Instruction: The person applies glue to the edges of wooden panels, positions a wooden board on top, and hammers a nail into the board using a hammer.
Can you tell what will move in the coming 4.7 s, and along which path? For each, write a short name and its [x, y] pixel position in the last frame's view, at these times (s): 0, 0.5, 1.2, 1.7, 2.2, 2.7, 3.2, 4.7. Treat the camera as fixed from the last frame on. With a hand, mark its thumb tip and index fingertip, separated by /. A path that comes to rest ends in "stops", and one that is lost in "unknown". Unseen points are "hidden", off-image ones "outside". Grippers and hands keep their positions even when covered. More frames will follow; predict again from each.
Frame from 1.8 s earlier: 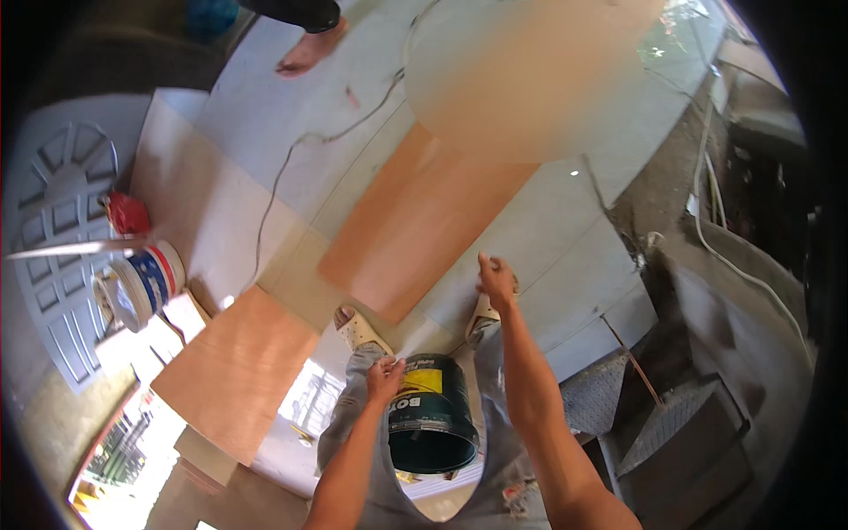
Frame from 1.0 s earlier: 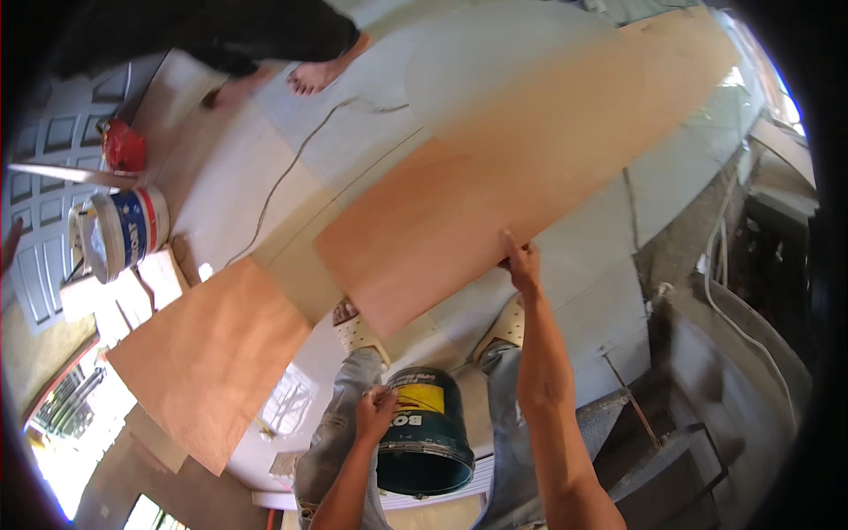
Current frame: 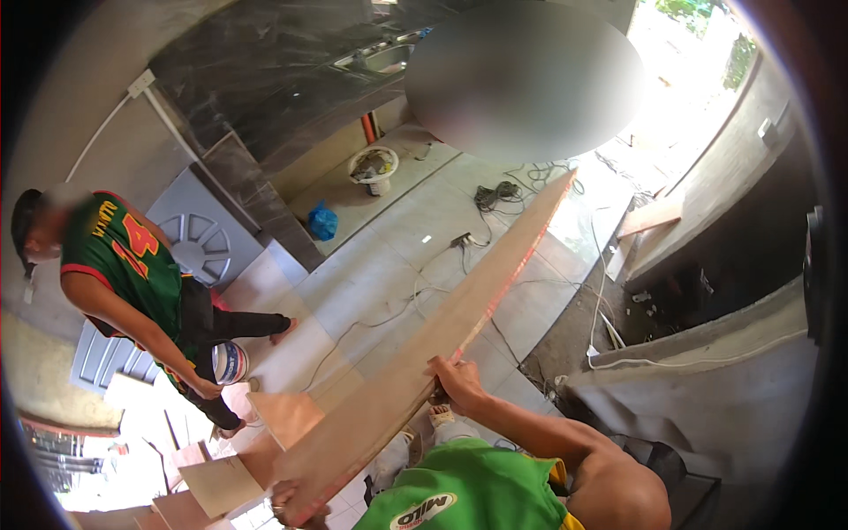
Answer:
long plywood board: [431, 351] [418, 415] [213, 371] [153, 341] [197, 402] [219, 488] [204, 515] [178, 504]
left hand: [315, 502]/[293, 491] outside [313, 515]/[294, 526] [334, 470]/[341, 448] [316, 485]/[310, 461] [278, 514]/[274, 494] outside/[242, 517] [184, 522]/[196, 522]
right hand: [433, 359]/[434, 374] [514, 302]/[513, 255] [402, 275]/[398, 255] [409, 210]/[396, 199] [426, 286]/[434, 276] [295, 441]/[316, 414] [184, 511]/[180, 484] [160, 482]/[165, 472]

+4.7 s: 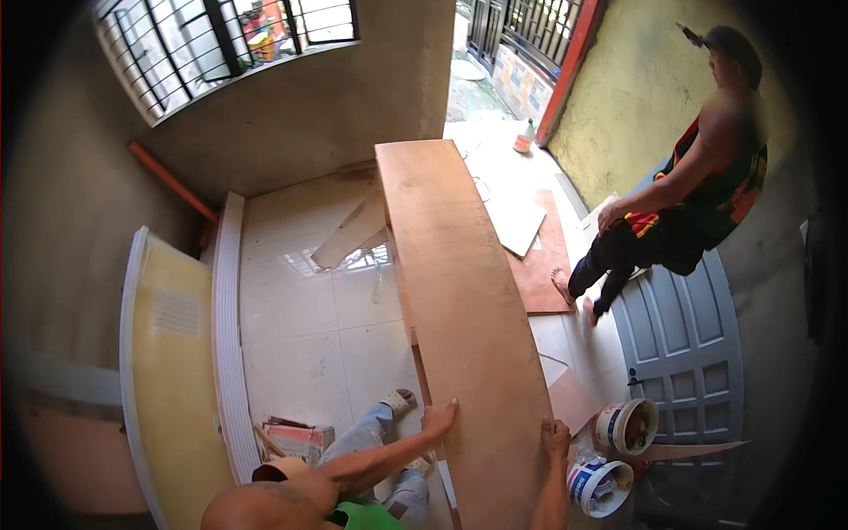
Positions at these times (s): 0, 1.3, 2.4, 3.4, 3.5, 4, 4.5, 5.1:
long plywood board: [474, 338] [447, 400] [461, 335] [454, 352] [453, 350] [461, 278] stops
left hand: [455, 401]/[445, 408] [417, 365]/[419, 376] [445, 380]/[440, 385] [443, 383]/[438, 391] [441, 385]/[435, 391] [308, 348]/[297, 339] [204, 294]/[201, 286] [191, 254]/[191, 250]
right hand: [544, 416]/[551, 428] [512, 384]/[523, 389] [529, 395]/[538, 400] [534, 399]/[543, 404] [533, 411]/[543, 414] [364, 518]/[361, 520] [225, 435]/[217, 430] [272, 450]/[271, 462]

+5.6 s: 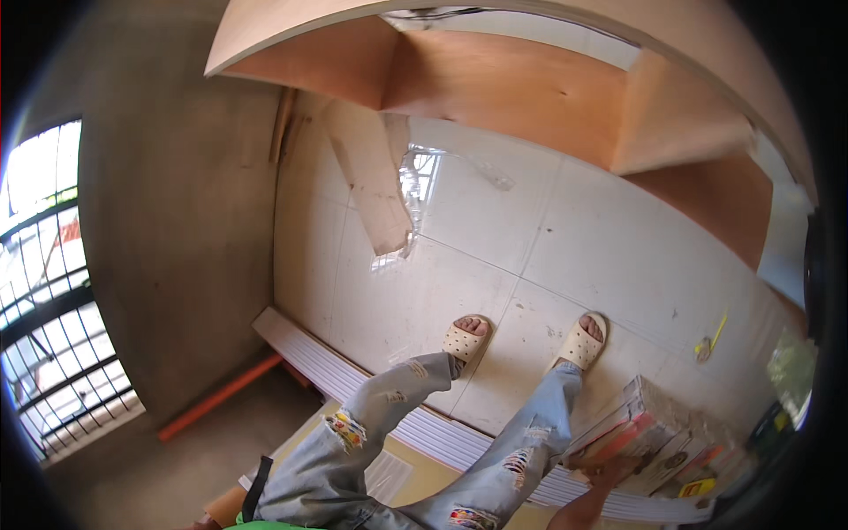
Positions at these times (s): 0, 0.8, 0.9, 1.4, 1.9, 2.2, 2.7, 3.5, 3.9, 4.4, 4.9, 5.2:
long plywood board: [583, 11] [583, 11] [583, 11] [583, 11] [583, 11] [562, 14] outside outside outside outside outside [239, 2]
claw hammer with wooden handle: [623, 466] [334, 399] [208, 315] [116, 247] [297, 217] [408, 209] hidden hidden hidden hidden hidden hidden
left hand: [299, 510]/[297, 506] [216, 450]/[222, 454] [218, 406]/[224, 400] [163, 338]/[171, 334] [219, 31]/[227, 25] outside outside outside outside outside [224, 4]/[238, 1] [214, 44]/[232, 39]
right hand: [597, 466]/[600, 475] [416, 449]/[451, 452] [294, 395]/[345, 395] [182, 314]/[211, 330] [353, 279]/[370, 289] [416, 265]/[419, 273] [452, 283]/[453, 287] [247, 41]/[274, 26] [246, 42]/[276, 25] [243, 41]/[269, 27] [249, 43]/[275, 31] [252, 41]/[277, 32]

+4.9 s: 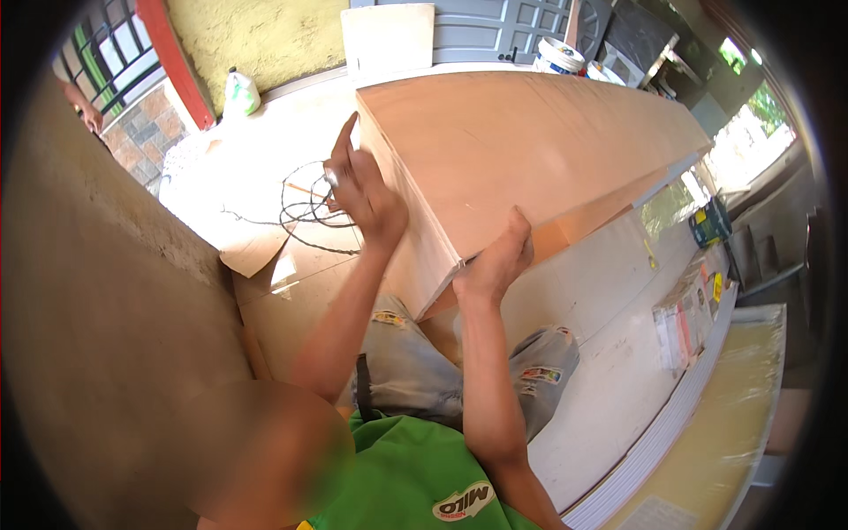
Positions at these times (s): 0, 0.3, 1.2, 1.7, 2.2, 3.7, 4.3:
long plywood board: [550, 146] [556, 151] [591, 161] [591, 161] [574, 149] [555, 146] [528, 149]
claw hammer with wooden handle: hidden hidden hidden hidden [641, 380] [725, 240] [660, 262]
small metal nail: hidden hidden [447, 215] [445, 192] [447, 211] [469, 234] [453, 237]
left hand: [344, 146]/[358, 152] [381, 214]/[405, 212] [437, 226]/[438, 185] [425, 210]/[436, 183] [445, 226]/[453, 228] [456, 249]/[459, 241] [437, 280]/[444, 210]
right hand: [515, 206]/[493, 201] [505, 207]/[478, 205] [544, 389]/[554, 389] [507, 404]/[511, 405] [638, 377]/[631, 381] [660, 296]/[618, 277] [677, 302]/[634, 291]

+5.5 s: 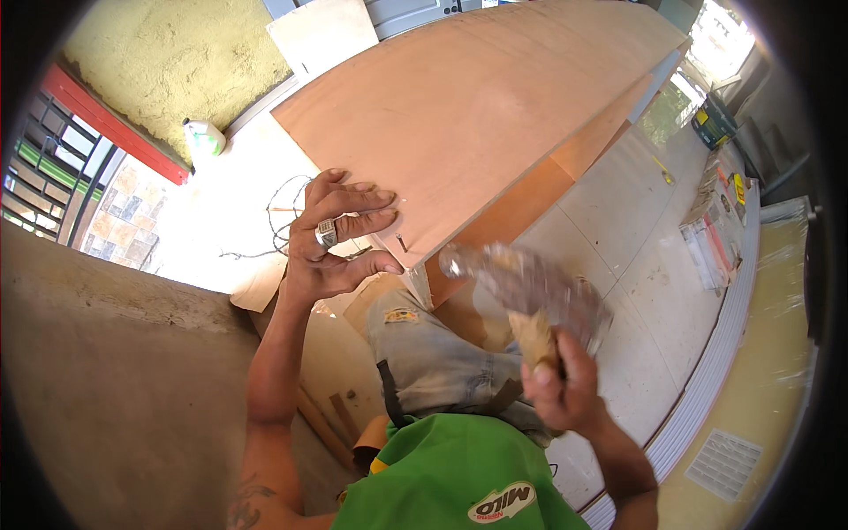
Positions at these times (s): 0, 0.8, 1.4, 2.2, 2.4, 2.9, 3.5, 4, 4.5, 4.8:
long plywood board: [490, 106] [484, 110] [487, 112] [470, 103] [452, 104] [447, 78] [439, 95] [444, 86] [453, 88] [448, 92]
claw hammer with wooden handle: [534, 331] [422, 354] [450, 363] [578, 298] [741, 250] [563, 218] [787, 275] [773, 380] [568, 264] [800, 340]
left hand: [398, 275]/[391, 216] [403, 275]/[412, 220] [404, 274]/[409, 219] [408, 278]/[409, 219] [411, 275]/[410, 219] [409, 277]/[409, 219] [411, 277]/[410, 220] [414, 281]/[415, 225] [411, 276]/[409, 223] [408, 278]/[405, 224]
right hand: [538, 366]/[533, 349] [421, 374]/[446, 346] [448, 381]/[467, 350] [574, 332]/[562, 286] [769, 296]/[750, 220] [580, 289]/[572, 210] unknown

